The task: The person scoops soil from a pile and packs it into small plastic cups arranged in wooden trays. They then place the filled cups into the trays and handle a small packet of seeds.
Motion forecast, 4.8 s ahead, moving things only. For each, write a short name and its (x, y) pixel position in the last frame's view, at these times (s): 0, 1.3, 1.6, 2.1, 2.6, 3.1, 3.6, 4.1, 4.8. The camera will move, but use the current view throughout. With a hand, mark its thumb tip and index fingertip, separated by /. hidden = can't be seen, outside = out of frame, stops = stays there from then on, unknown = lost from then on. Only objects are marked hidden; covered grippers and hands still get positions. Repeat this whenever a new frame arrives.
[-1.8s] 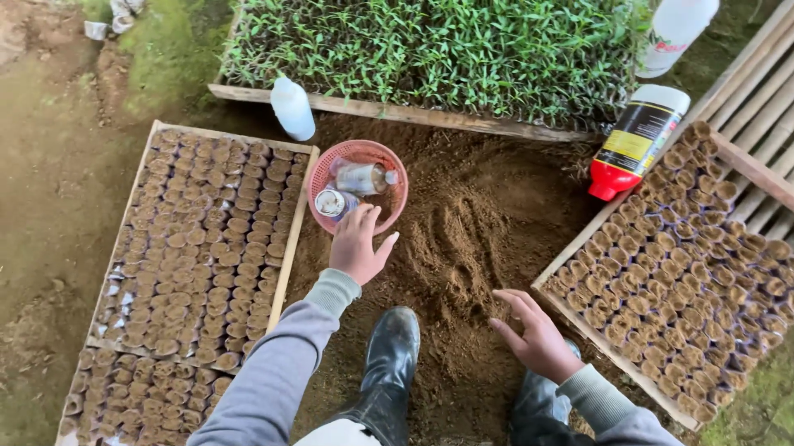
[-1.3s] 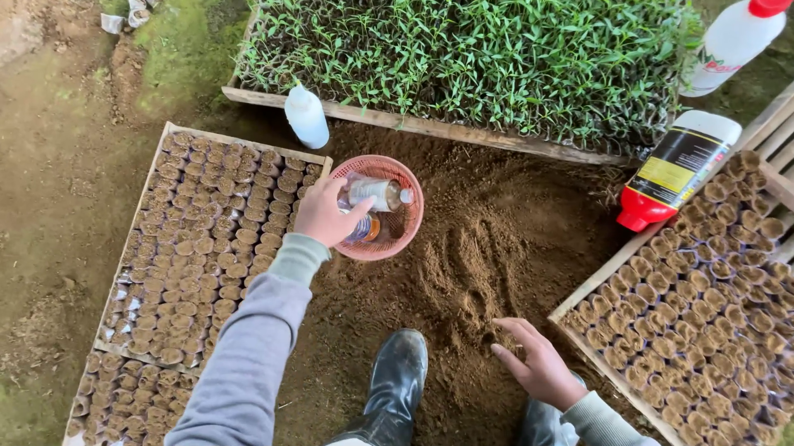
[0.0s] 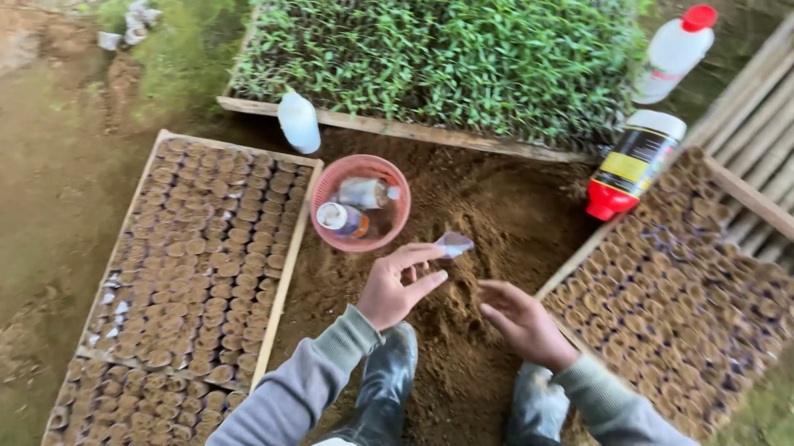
small translucent plastic seedling cup: (453, 245) (486, 318) (487, 322) (492, 329) (496, 345) (495, 335) (489, 332) (462, 296) (443, 295)
left hand: (443, 276)/(447, 254) (484, 319)/(485, 318) (486, 322)/(482, 323) (487, 335)/(487, 335) (496, 354)/(493, 358) (497, 359)/(502, 339) (484, 411)/(499, 340) (458, 375)/(463, 311) (438, 364)/(445, 308)
right hand: (482, 311)/(477, 284) (489, 321)/(485, 322) (485, 328)/(483, 324) (513, 308)/(481, 298) (490, 323)/(481, 303) (498, 314)/(496, 297) (495, 310)/(494, 299) (495, 332)/(491, 324) (481, 301)/(477, 297)

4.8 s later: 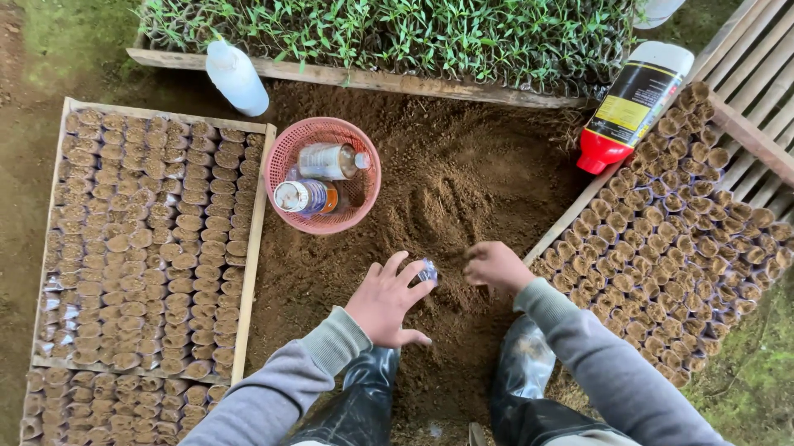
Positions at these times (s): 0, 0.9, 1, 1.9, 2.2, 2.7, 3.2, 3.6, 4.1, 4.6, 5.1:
small translucent plastic seedling cup: (427, 270) (421, 268) (418, 271) (411, 262) (414, 256) (430, 250) (436, 252) stops
left hand: (426, 343)/(430, 284) (424, 336)/(423, 281) (419, 337)/(422, 283) (412, 323)/(415, 273) (413, 318)/(417, 271) (429, 305)/(433, 261) (431, 304)/(439, 262) (432, 304)/(439, 263) (436, 303)/(439, 265) (430, 304)/(436, 261) (429, 305)/(438, 262)
right hand: (467, 267)/(463, 261) (437, 327)/(424, 325) (433, 313)/(423, 311) (432, 267)/(415, 235) (439, 266)/(426, 253) (454, 259)/(453, 248) (446, 262)/(438, 246) (451, 266)/(436, 245) (462, 269)/(441, 253) (453, 282)/(447, 257) (452, 267)/(449, 253)

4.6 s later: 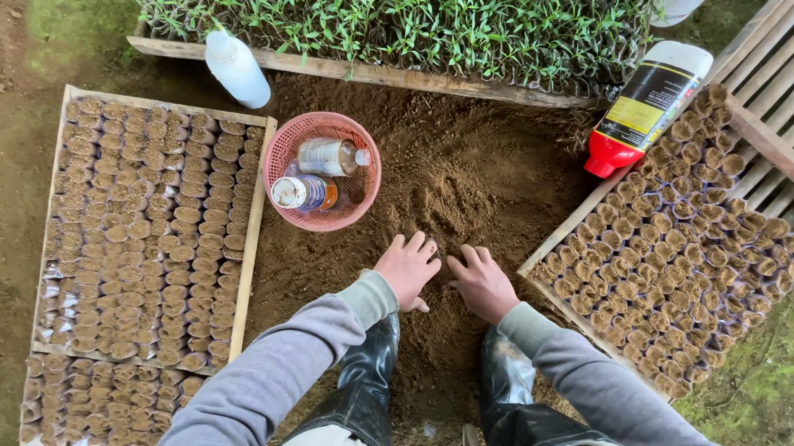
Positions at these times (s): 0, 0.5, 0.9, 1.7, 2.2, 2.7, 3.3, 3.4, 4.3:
right hand: (452, 283)/(447, 257) (451, 269)/(448, 254) (452, 270)/(437, 251) (450, 278)/(441, 252) (457, 285)/(451, 279) (456, 275)/(434, 253) (475, 268)/(449, 247) (477, 261)/(459, 240) (426, 209)/(413, 193)

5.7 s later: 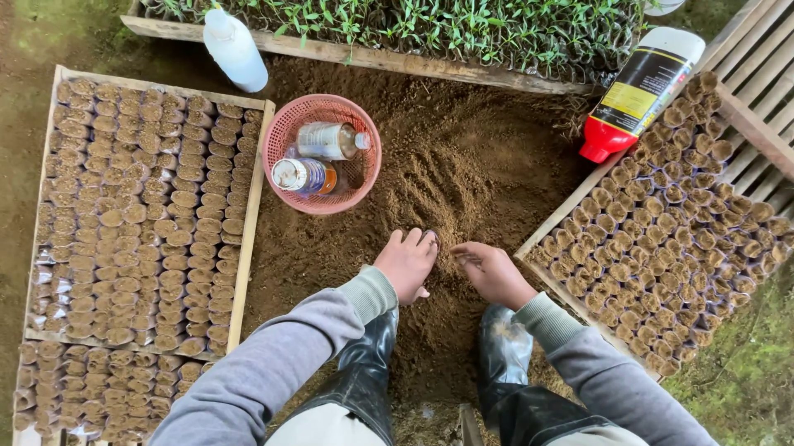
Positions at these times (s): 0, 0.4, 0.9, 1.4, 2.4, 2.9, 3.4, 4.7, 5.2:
right hand: (463, 262)/(451, 251) (451, 256)/(434, 226) (462, 262)/(457, 252) (443, 250)/(436, 236) (461, 254)/(451, 241) (461, 255)/(456, 242) (459, 269)/(452, 254) (443, 246)/(436, 236) (442, 244)/(433, 235)

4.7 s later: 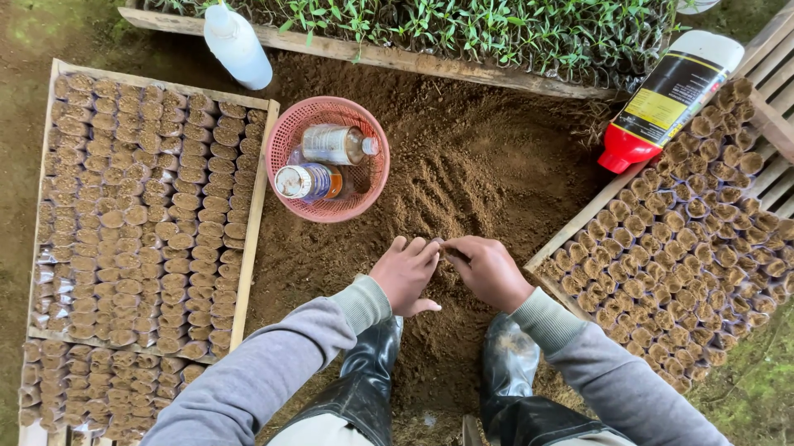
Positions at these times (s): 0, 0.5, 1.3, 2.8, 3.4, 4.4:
small translucent plastic seedling cup: (438, 247) (439, 246) (441, 247) (439, 248) (442, 246) (449, 296)
left hand: (438, 306)/(433, 255) (442, 303)/(432, 254) (440, 295)/(433, 261) (417, 298)/(414, 262) (407, 305)/(407, 275) (438, 261)/(465, 279)
right hand: (450, 257)/(443, 246) (449, 256)/(440, 246) (461, 253)/(445, 242) (454, 268)/(441, 255) (449, 261)/(434, 249) (437, 323)/(444, 319)

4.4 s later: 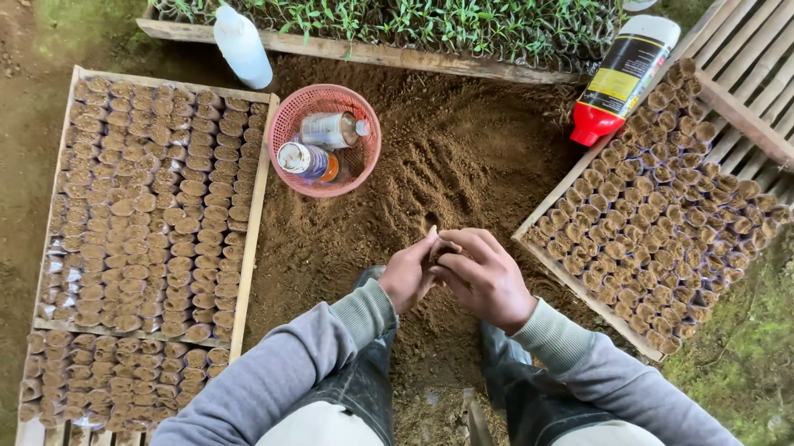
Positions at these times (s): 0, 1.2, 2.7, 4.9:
small translucent plastic seedling cup: (443, 253) (437, 253) (451, 277) (695, 108)
left hand: (431, 229)/(457, 245) (432, 218)/(457, 253) (436, 218)/(480, 273) unknown
right hand: (432, 268)/(438, 263) (435, 291)/(430, 248) (450, 292)/(440, 255) (679, 113)/(696, 100)

